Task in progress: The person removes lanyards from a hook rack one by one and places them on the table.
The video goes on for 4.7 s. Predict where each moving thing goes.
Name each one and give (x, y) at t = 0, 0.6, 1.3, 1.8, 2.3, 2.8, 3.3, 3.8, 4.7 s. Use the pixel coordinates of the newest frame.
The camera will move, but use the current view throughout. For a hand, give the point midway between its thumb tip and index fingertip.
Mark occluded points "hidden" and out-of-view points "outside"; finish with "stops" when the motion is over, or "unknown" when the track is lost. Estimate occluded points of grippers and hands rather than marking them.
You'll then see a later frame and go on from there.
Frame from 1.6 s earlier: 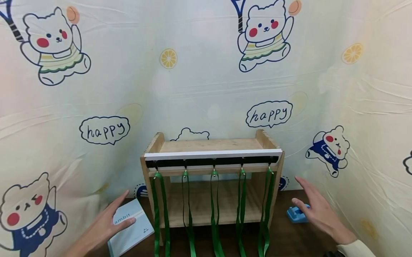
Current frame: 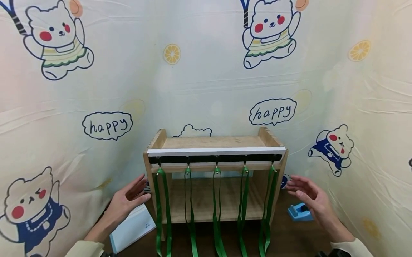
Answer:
green ribbon lanyard: (268, 211) (268, 211) (268, 211) (268, 211) (268, 211) (265, 211) (267, 212) (269, 212) (276, 218)
left hand: (140, 183) (145, 180) (148, 179) stops
right hand: (288, 183) (283, 182) (277, 180) (274, 178) (270, 177) (262, 176) (260, 175) (263, 174) (273, 182)

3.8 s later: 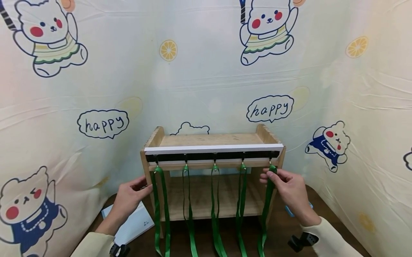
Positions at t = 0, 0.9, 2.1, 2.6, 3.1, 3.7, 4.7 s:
green ribbon lanyard: (267, 209) (274, 214) (279, 229) (278, 236) (276, 245) stops
right hand: (260, 172) (271, 180) (276, 196) (276, 207) (269, 223) (268, 228) (272, 227)

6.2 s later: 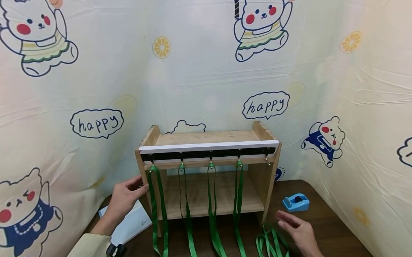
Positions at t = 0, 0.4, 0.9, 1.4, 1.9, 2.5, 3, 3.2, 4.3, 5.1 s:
right hand: (273, 217) (276, 212) (279, 201) (281, 197) (273, 186) (250, 176) (239, 170) (236, 170) (227, 168) (229, 174)

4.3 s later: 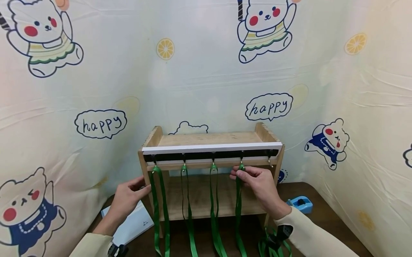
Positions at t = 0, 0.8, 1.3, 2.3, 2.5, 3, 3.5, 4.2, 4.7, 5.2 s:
green ribbon lanyard: (238, 208) (240, 211) (242, 216) (247, 238) (246, 241) (243, 244) stops
right hand: (230, 170) (232, 176) (234, 185) (241, 215) (242, 220) (238, 232) (235, 230) (234, 230) (234, 228) (236, 225)

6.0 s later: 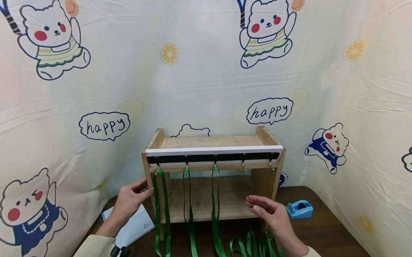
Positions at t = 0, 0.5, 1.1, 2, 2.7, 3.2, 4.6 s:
right hand: (245, 201) (246, 192) (246, 181) (227, 181) (218, 178) (215, 176) (203, 175)

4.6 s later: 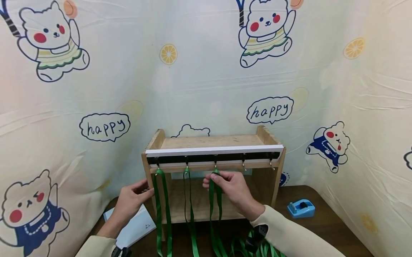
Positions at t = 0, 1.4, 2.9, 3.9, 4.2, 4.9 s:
green ribbon lanyard: (215, 213) (223, 224) (222, 243) (220, 248) (220, 247) (216, 249)
right hand: (202, 176) (215, 196) (217, 229) (215, 250) (213, 253) (213, 246)

